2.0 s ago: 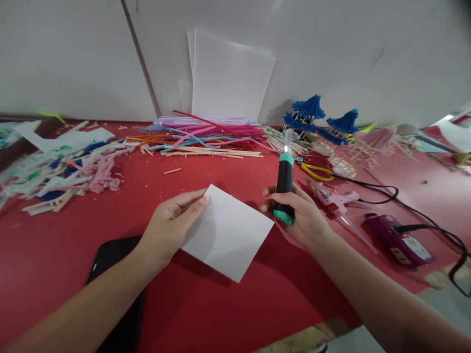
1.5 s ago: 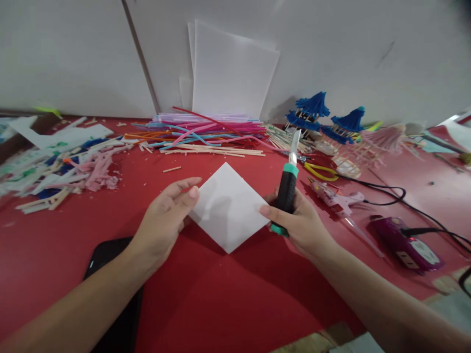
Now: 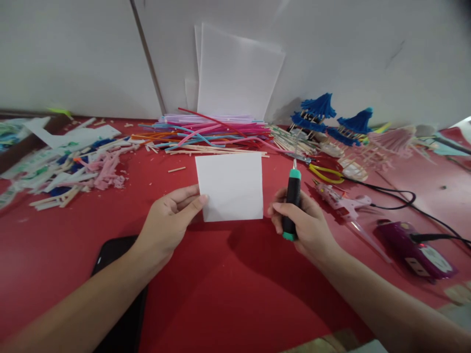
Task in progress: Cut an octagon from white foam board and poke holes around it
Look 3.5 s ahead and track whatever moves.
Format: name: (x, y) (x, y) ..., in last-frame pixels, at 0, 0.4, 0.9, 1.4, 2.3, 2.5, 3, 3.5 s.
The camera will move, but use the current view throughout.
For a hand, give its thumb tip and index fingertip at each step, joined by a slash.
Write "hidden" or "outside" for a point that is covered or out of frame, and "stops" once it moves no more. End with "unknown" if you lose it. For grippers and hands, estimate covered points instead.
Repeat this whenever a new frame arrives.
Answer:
white foam board square: (231, 187) (231, 186) (229, 188) (233, 226) (235, 235) stops
black and teal utility knife: (293, 198) (292, 199) (291, 199) (280, 194) (279, 189) (285, 197) stops
left hand: (209, 195)/(206, 187) (210, 195)/(206, 188) (210, 196)/(206, 188) (211, 226)/(216, 200) (201, 205)/(214, 206) (204, 196)/(211, 198) (227, 229)/(224, 216) (233, 279)/(230, 207)
right hand: (273, 202)/(278, 199) (275, 203)/(275, 195) (273, 204)/(273, 195) (279, 200)/(278, 186) (285, 182)/(280, 177) (302, 142)/(296, 141) (268, 141)/(271, 135) (285, 120)/(288, 119)

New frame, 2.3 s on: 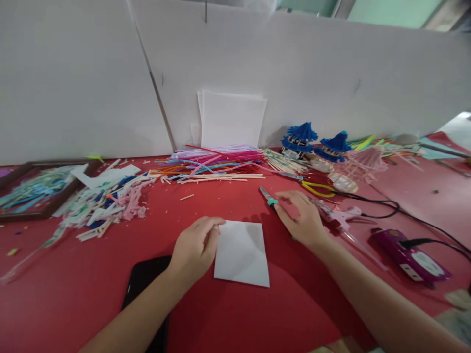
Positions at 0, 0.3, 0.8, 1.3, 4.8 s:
white foam board square: (242, 253) (242, 253) (242, 253) (242, 252) (236, 275)
left hand: (213, 227)/(223, 227) (215, 220)/(220, 220) (235, 246)/(233, 236) (244, 293)/(236, 227) unknown
right hand: (281, 202)/(277, 197) (292, 165)/(288, 164) (266, 163)/(268, 158) (277, 147)/(279, 145) (272, 255)/(264, 263)

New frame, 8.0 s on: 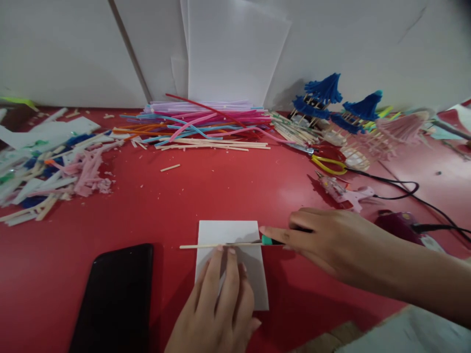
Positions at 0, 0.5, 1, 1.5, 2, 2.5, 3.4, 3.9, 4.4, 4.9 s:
white foam board square: (230, 264) (230, 264) (230, 264) (230, 264) (234, 263) (235, 256) (232, 247) (235, 265) stops
black and teal utility knife: (273, 239) (298, 233) (322, 228) (289, 231) (318, 210) (302, 214) (281, 240) (283, 197) (290, 199) (290, 199)
long thin wooden stick: (233, 245) (233, 245) (233, 245) (233, 244) (267, 205) (252, 196) (231, 238) (231, 237) (232, 255) (233, 249)
left hand: (255, 309)/(244, 271) (247, 305)/(243, 269) (247, 308)/(243, 269) (248, 311)/(247, 266) (207, 297)/(231, 244) (236, 298)/(231, 247) (224, 300)/(229, 265) (248, 293)/(239, 251) (247, 317)/(241, 276) (257, 320)/(242, 273)

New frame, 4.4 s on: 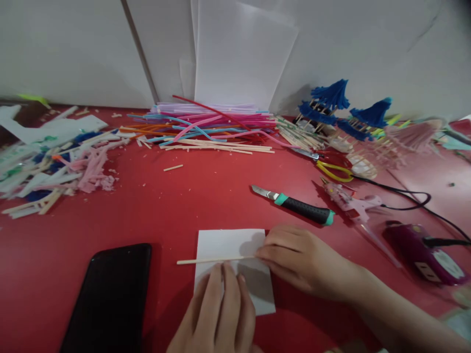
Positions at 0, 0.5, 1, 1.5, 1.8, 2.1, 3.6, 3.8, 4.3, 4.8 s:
long thin wooden stick: (232, 260) (233, 253) (233, 253) (232, 252) (232, 253) (232, 253) (231, 252) (232, 250) stops
left hand: (245, 327)/(240, 282) (256, 331)/(242, 279) (260, 331)/(242, 278) (263, 338)/(242, 279) (260, 336)/(242, 280) (263, 336)/(242, 278) (260, 334)/(242, 279) (258, 333)/(242, 278) (264, 341)/(242, 278) (261, 329)/(243, 278)
right hand: (266, 260)/(256, 260) (267, 253)/(256, 254) (269, 251)/(260, 252) (278, 245)/(273, 257) stops

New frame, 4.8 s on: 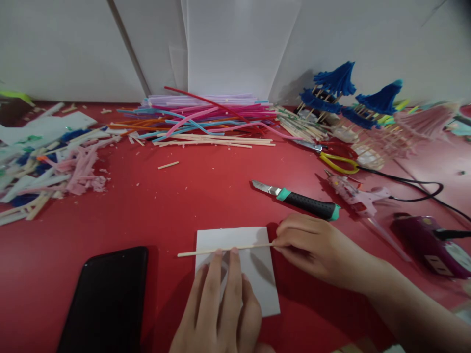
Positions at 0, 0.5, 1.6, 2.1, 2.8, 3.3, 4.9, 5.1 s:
black and teal utility knife: (297, 200) (297, 200) (297, 200) (295, 194) (267, 241) (263, 240) (315, 241) (282, 233)
left hand: (264, 333)/(244, 279) (275, 336)/(246, 281) (257, 325)/(245, 280) (267, 327)/(248, 278) (272, 336)/(247, 282) stops
right hand: (281, 244)/(277, 255) (280, 243)/(278, 255) (287, 239)/(281, 234) (296, 201)/(281, 190) (283, 245)/(239, 242) (280, 245)/(234, 244) (324, 245)/(287, 233) (294, 242)/(249, 238)

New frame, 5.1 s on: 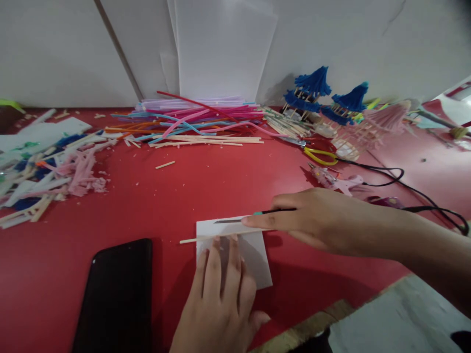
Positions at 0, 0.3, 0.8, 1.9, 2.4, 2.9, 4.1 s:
black and teal utility knife: (268, 212) (256, 220) (253, 222) hidden (295, 218) (305, 217) (288, 167)
long thin wooden stick: (232, 234) (232, 234) (232, 234) (231, 234) (231, 234) (231, 233) (231, 165)
left hand: (265, 309)/(245, 263) (267, 309)/(246, 260) (266, 310)/(244, 259) (259, 304)/(244, 265) (252, 301)/(243, 264) (259, 302)/(244, 258) (253, 296)/(247, 261)
right hand: (281, 223)/(243, 223) (270, 227)/(233, 234) (267, 231)/(232, 236) unknown

